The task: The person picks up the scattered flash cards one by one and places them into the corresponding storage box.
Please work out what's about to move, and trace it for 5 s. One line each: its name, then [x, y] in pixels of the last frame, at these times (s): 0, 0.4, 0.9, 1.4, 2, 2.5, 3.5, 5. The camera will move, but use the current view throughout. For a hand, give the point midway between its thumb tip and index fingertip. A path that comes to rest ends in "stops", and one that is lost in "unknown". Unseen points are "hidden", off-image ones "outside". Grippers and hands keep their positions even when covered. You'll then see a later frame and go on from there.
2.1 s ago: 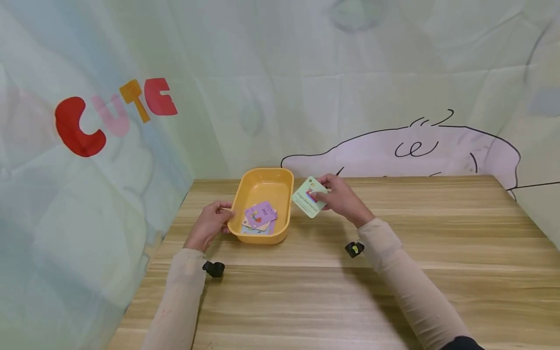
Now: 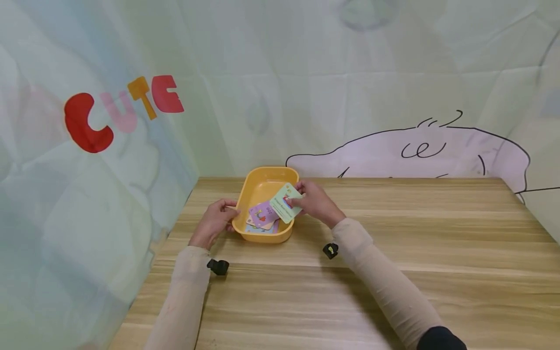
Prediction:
light green flash card: [286, 202] [279, 204] [276, 203] [271, 203] [273, 206] [272, 208] [261, 218] [261, 218]
right hand: [279, 198] [273, 199] [270, 198] [265, 197] [267, 199] stops

